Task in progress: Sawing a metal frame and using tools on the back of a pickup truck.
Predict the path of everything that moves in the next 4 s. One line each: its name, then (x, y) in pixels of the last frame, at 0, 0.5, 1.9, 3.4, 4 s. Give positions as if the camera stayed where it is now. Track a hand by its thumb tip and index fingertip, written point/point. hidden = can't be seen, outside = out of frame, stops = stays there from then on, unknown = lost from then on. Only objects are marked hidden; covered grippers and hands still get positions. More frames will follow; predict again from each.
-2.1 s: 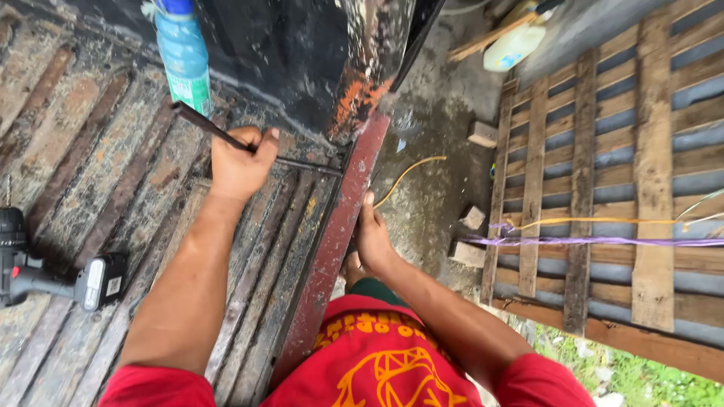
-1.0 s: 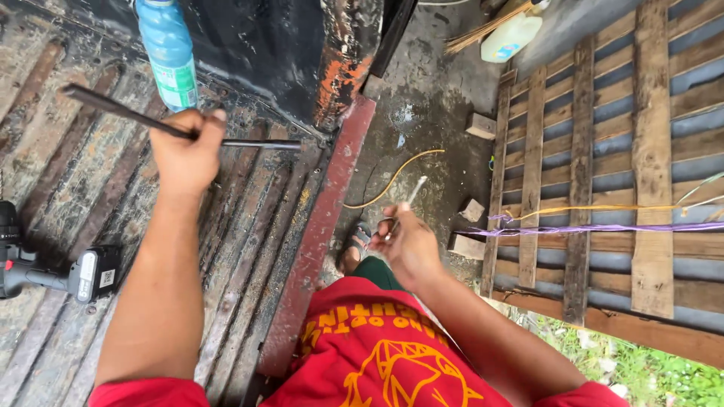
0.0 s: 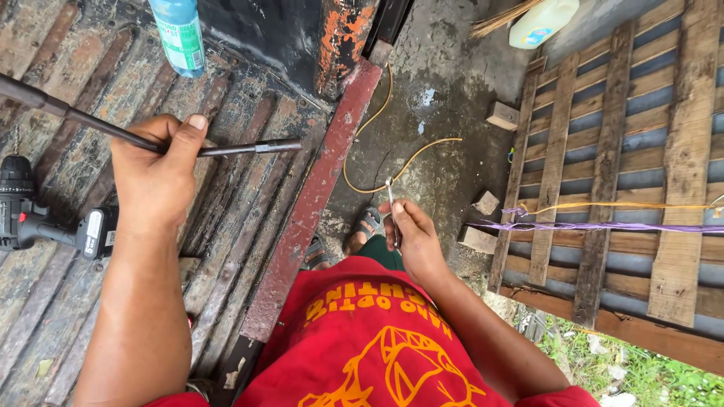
dark Y-shaped socket wrench: (165, 150) (175, 151) (203, 130) (43, 246) (148, 161)
small silver spanner: (393, 209) (386, 173) (290, 267) (399, 214) (409, 203)
left hand: (199, 120)/(185, 159) (210, 121)/(192, 159) (211, 107)/(205, 127) (61, 197)/(70, 250) (167, 128)/(162, 168)
right hand: (399, 206)/(383, 212) (368, 190)/(371, 150) (278, 293)/(278, 280) (404, 214)/(392, 221) (414, 193)/(399, 200)

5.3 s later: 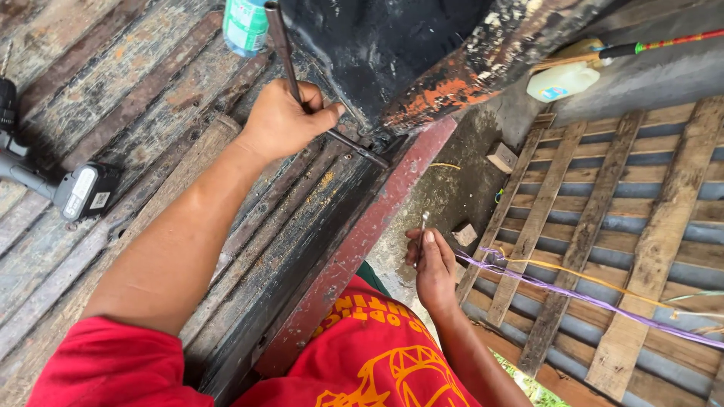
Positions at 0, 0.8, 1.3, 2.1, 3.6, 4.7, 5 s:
small silver spanner: (422, 235) (408, 194) (406, 198) hidden (422, 225) hidden hidden
left hand: (338, 111)/(309, 126) (345, 112)/(315, 127) (341, 114)/(313, 128) (345, 105)/(315, 123) (340, 106)/(305, 115) (325, 101)/(291, 113) (324, 101)/(293, 113)
right hand: (430, 235)/(410, 237) (409, 196)/(393, 185) (404, 199)/(392, 193) (416, 200)/(380, 206) (425, 231)/(395, 238) (399, 200)/(384, 193) (400, 198)/(385, 196)

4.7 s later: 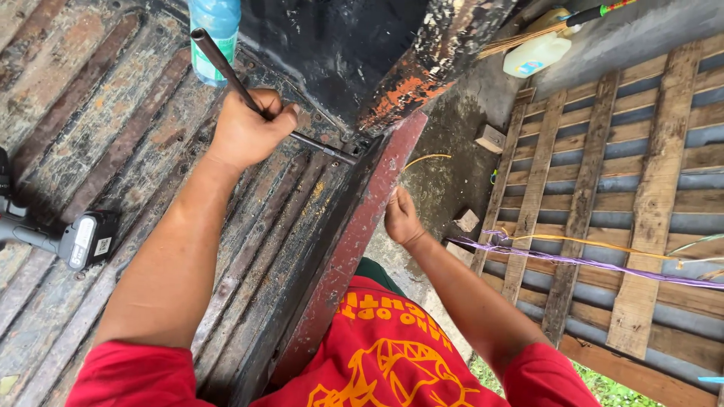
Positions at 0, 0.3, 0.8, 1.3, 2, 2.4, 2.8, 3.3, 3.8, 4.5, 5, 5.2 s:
dark Y-shaped socket wrench: (267, 118) (268, 119) (271, 116) (261, 116) (258, 122) (254, 124) (257, 121) (256, 119) (250, 125) (253, 124) (245, 125) (245, 125)
small silver spanner: hidden hidden (399, 191) (407, 194) (375, 180) (383, 187) (393, 196) (379, 187) (381, 183) (393, 195) (380, 181) (378, 177)
left hand: (295, 110)/(266, 128) (295, 110)/(268, 128) (300, 108)/(268, 127) (291, 108)/(265, 129) (286, 113)/(261, 133) (278, 116)/(256, 136) (284, 112)/(263, 133) (283, 110)/(261, 130) (277, 117)/(256, 136) (281, 117)/(258, 136) (273, 113)/(247, 134) (273, 114)/(248, 135)
right hand: (390, 189)/(374, 186) (391, 188)/(377, 188) (400, 187)/(407, 209) (414, 194)/(393, 220) (379, 182)/(361, 185) (377, 189)/(361, 205) (393, 191)/(396, 219) (384, 193)/(366, 207) (382, 182)/(368, 180) (395, 193)/(388, 221) (390, 181)/(383, 194) (384, 175)/(383, 180)

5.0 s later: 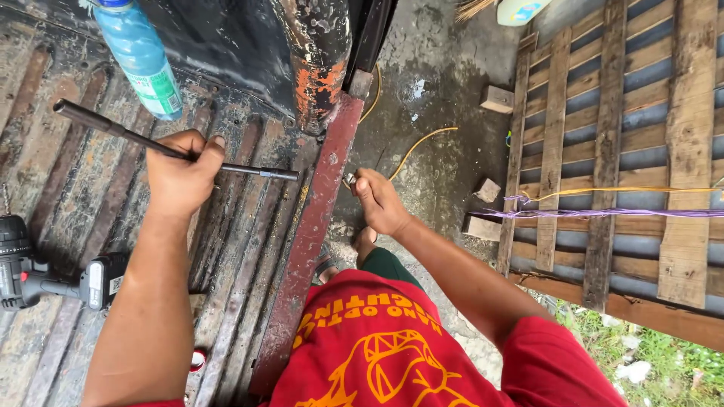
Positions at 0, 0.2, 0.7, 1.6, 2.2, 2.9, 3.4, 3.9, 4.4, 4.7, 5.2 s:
dark Y-shaped socket wrench: (192, 159) (192, 160) (194, 163) (197, 169) (202, 169) (196, 171) (203, 172) (202, 171) (193, 171) stops
small silver spanner: (351, 180) (349, 177) (351, 177) (356, 217) (359, 203) (358, 162) (344, 201) (351, 206) (373, 174) stops
left hand: (219, 140)/(197, 168) (219, 141)/(198, 169) (220, 146)/(202, 171) (222, 153)/(201, 177) (227, 154)/(207, 177) (223, 156)/(206, 179) (228, 157)/(206, 181) (228, 156)/(210, 179) (218, 153)/(197, 176) stops
right hand: (358, 180)/(360, 192) (351, 174)/(357, 177) (353, 176)/(348, 171) (352, 253)/(359, 223) (346, 214)/(350, 197) (367, 139)/(363, 151) (346, 215)/(338, 224) (335, 231)/(336, 223) (348, 182)/(346, 177) (346, 180)/(345, 177) (341, 183)/(341, 174)

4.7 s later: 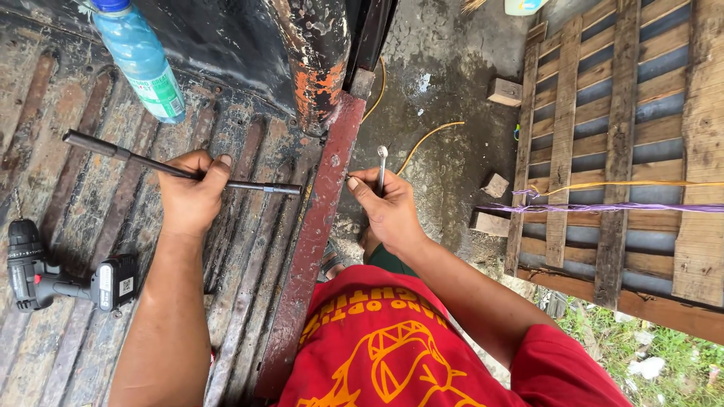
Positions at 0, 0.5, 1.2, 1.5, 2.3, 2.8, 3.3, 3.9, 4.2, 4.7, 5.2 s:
dark Y-shaped socket wrench: (200, 177) (199, 176) (178, 186) (154, 204) (269, 307) (444, 275) (437, 279) (442, 261) (420, 247) (377, 203) (315, 202)
small silver spanner: (380, 175) (378, 176) (346, 262) (324, 260) (491, 212) (453, 236) (455, 261) (465, 223) (451, 220) (417, 211) (356, 216)
left hand: (226, 159)/(206, 184) (224, 157)/(204, 183) (206, 162)/(187, 192) (183, 176)/(167, 208) (273, 281)/(290, 230) (444, 274)/(426, 227) (447, 278)/(425, 234) (447, 284)/(430, 247) (443, 312)/(410, 282) (307, 354)/(261, 353) (323, 372)/(274, 357)
right hand: (353, 184)/(352, 180) (349, 186)/(348, 177) (331, 250)/(328, 222) (327, 248)/(296, 235) (463, 214)/(426, 225) (439, 263)/(426, 245) (445, 265)/(425, 265) (445, 247)/(444, 240) (431, 242)/(430, 235) (383, 230)/(381, 219) (329, 234)/(331, 215)

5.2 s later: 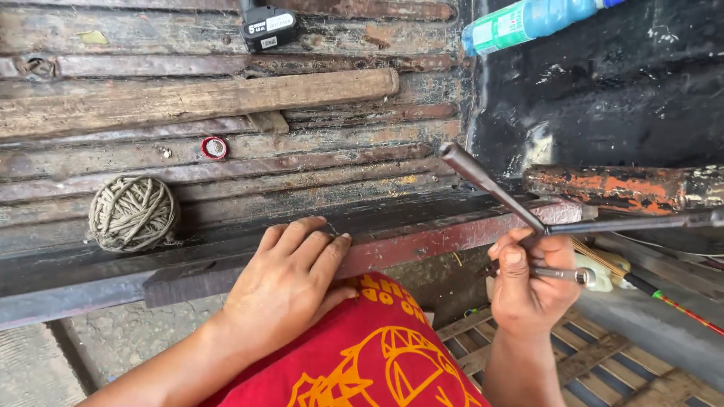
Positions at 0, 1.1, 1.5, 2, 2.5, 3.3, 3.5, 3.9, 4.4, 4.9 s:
dark Y-shaped socket wrench: (543, 231) (569, 221) (587, 210) (612, 208) (565, 249) (516, 282) (505, 254) (407, 107) (369, 114) (362, 121)
small silver spanner: (554, 272) (574, 263) (594, 257) (614, 255) (566, 290) (530, 321) (525, 294) (419, 109) (374, 114) (364, 124)
left hand: (350, 296)/(342, 238) (333, 276)/(352, 192) (351, 293)/(367, 214) (327, 295)/(327, 218) (269, 271)/(254, 265) (345, 285)/(323, 217) (373, 294)/(366, 230) (377, 310)/(391, 236) (373, 311)/(390, 232) (377, 306)/(394, 235)
right hand: (514, 252)/(521, 245) (531, 242)/(544, 240) (546, 225)/(555, 227) (573, 225)/(573, 219) (539, 265)/(539, 258) (498, 303)/(497, 291) (497, 279)/(500, 266) (424, 119)/(432, 108) (396, 123)/(388, 115) (378, 135)/(379, 123)

